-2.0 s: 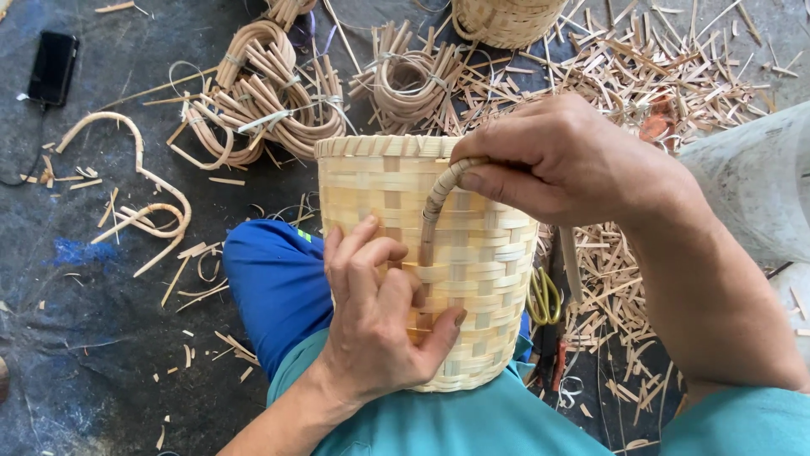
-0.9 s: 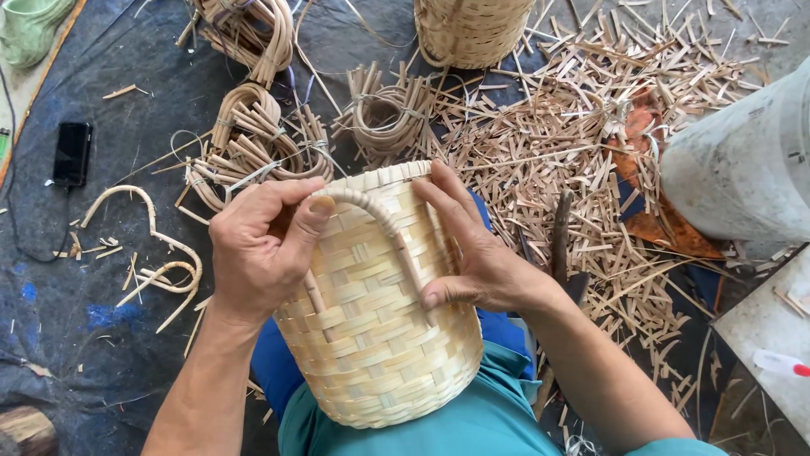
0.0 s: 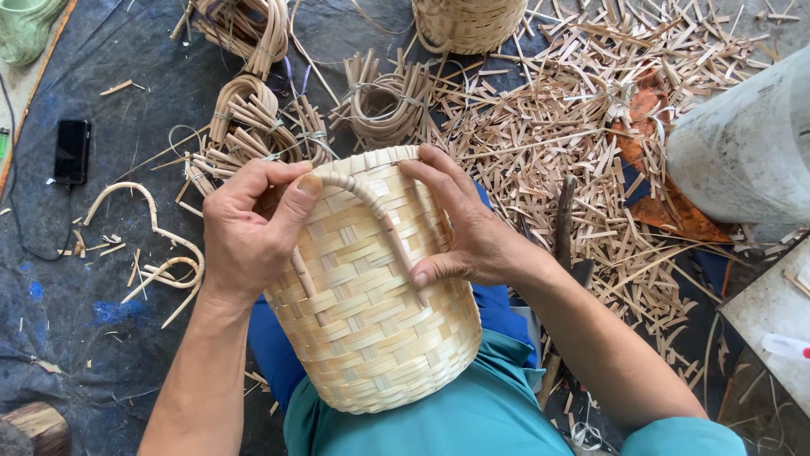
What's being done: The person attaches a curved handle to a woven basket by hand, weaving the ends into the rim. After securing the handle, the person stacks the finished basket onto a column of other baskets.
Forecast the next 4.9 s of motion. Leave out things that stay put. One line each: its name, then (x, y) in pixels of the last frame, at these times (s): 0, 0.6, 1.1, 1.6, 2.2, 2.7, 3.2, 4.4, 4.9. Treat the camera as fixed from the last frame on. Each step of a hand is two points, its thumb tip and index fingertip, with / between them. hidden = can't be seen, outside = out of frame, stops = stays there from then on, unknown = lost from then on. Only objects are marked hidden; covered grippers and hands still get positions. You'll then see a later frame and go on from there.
woven bamboo basket: (373, 281) (381, 283) (393, 295) (397, 316) (390, 313) (388, 307) (349, 295) (406, 274) (404, 277)
curved rattan handle: (342, 185) (351, 186) (357, 188) (297, 220) (303, 234) (357, 228) (285, 205) (302, 314) (302, 314)
left hand: (316, 183)/(312, 175) (324, 186)/(317, 175) (302, 215)/(331, 177) (247, 206)/(340, 182) (252, 240)/(340, 191) (332, 220)/(349, 199) (241, 223)/(268, 205) (380, 382)/(345, 313) (385, 379)/(325, 322)
right hand: (418, 289)/(408, 166) (420, 295)/(413, 159) (391, 217)/(408, 203) (331, 237)/(350, 223) (339, 244)/(349, 226) (387, 254)/(398, 228) (452, 188)/(447, 165) (484, 179)/(450, 166) (479, 181)/(446, 170)

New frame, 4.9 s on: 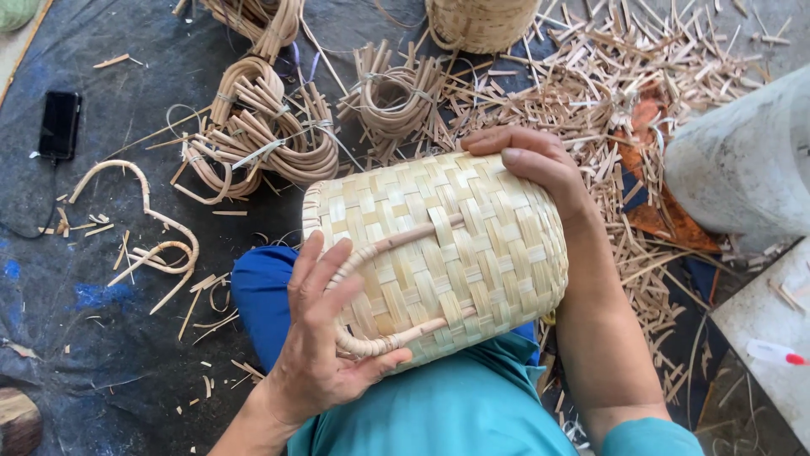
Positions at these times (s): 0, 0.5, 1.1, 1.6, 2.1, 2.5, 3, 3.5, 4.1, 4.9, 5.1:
woven bamboo basket: (434, 257) (434, 255) (420, 266) (421, 260) (420, 261) (413, 265) (420, 261) (422, 258) (352, 277) (397, 298) (396, 294)
curved rattan handle: (332, 289) (343, 305) (318, 318) (322, 317) (319, 310) (314, 310) (316, 310) (317, 317) (314, 175) (310, 201) (293, 205)
left hand: (411, 359)/(359, 297) (364, 326)/(337, 256) (362, 306)/(323, 299) (356, 285)/(344, 309) (360, 279)/(332, 310) (357, 284)/(342, 302) (331, 291)/(332, 308) (342, 299)/(337, 311) (290, 240)/(286, 174) (276, 205)/(332, 185) (248, 188)/(323, 186)
right hand: (512, 166)/(476, 155) (508, 175)/(474, 157) (509, 192)/(474, 170) (511, 200)/(479, 179) (507, 198)/(476, 177) (499, 206)/(473, 182) (512, 198)/(479, 178) (515, 195)/(481, 174) (409, 205)/(398, 136) (342, 205)/(358, 183) (329, 209)/(362, 190)

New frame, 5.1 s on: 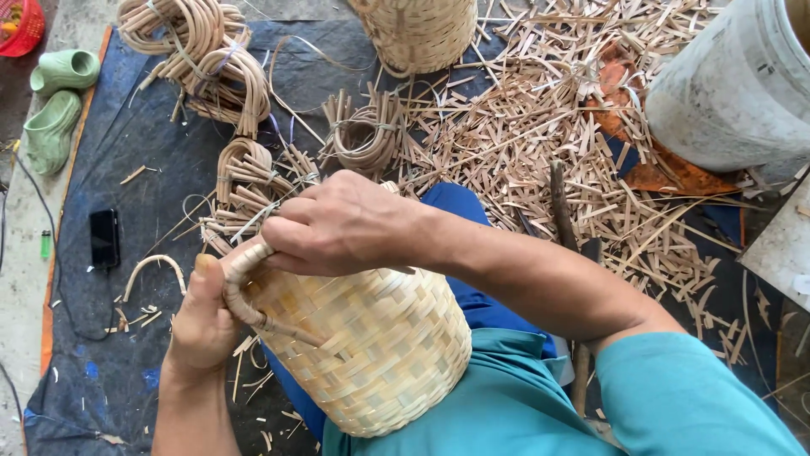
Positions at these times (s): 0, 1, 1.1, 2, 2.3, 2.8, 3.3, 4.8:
woven bamboo basket: (359, 317) (353, 316) (352, 316) (357, 307) (349, 317) (354, 306) (352, 309) (366, 290)
curved rattan handle: (246, 262) (214, 285) (217, 286) (283, 240) (279, 236) (313, 228) (303, 231) (288, 355)
left hand: (206, 258)/(281, 237) (162, 288)/(263, 245) (160, 293)/(269, 244) (243, 244)/(301, 237) (244, 241)/(292, 242) (285, 229)/(295, 254) (269, 221)/(289, 248) (363, 394)/(315, 382)
right hand: (272, 258)/(295, 235) (249, 274)/(244, 252) (249, 278)/(241, 255) (312, 246)/(321, 231) (289, 254)/(326, 220) (321, 245)/(362, 236) (326, 246)/(363, 237) (397, 172)/(380, 183)

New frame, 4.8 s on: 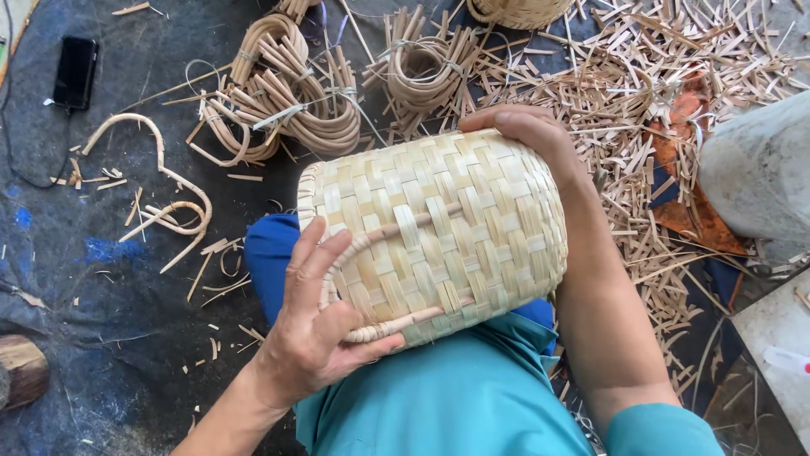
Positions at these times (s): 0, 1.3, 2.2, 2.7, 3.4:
left hand: (401, 344)/(355, 317) (386, 332)/(295, 234) (401, 326)/(347, 262) (408, 311)/(366, 295) (413, 337)/(348, 277)
right hand: (508, 120)/(475, 126) (489, 138)/(462, 126) (509, 108)/(467, 114) (504, 110)/(471, 119) (509, 143)/(489, 122)

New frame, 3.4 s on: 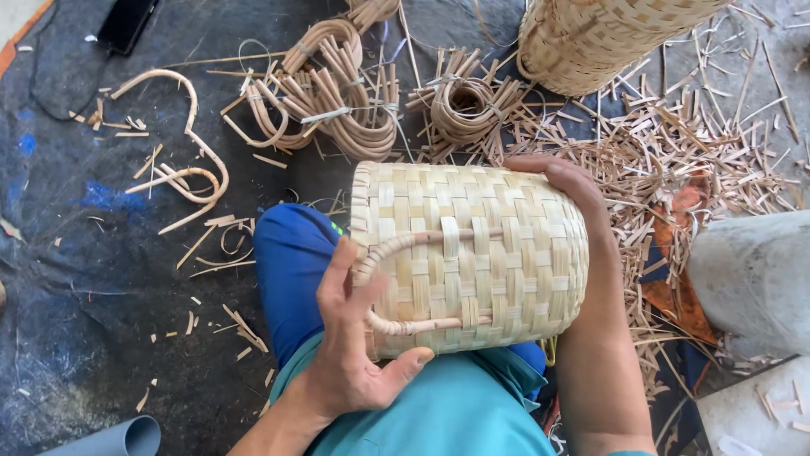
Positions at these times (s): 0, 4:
left hand: (430, 355)/(384, 284) (324, 272)/(302, 254)
right hand: (561, 198)/(547, 174) outside

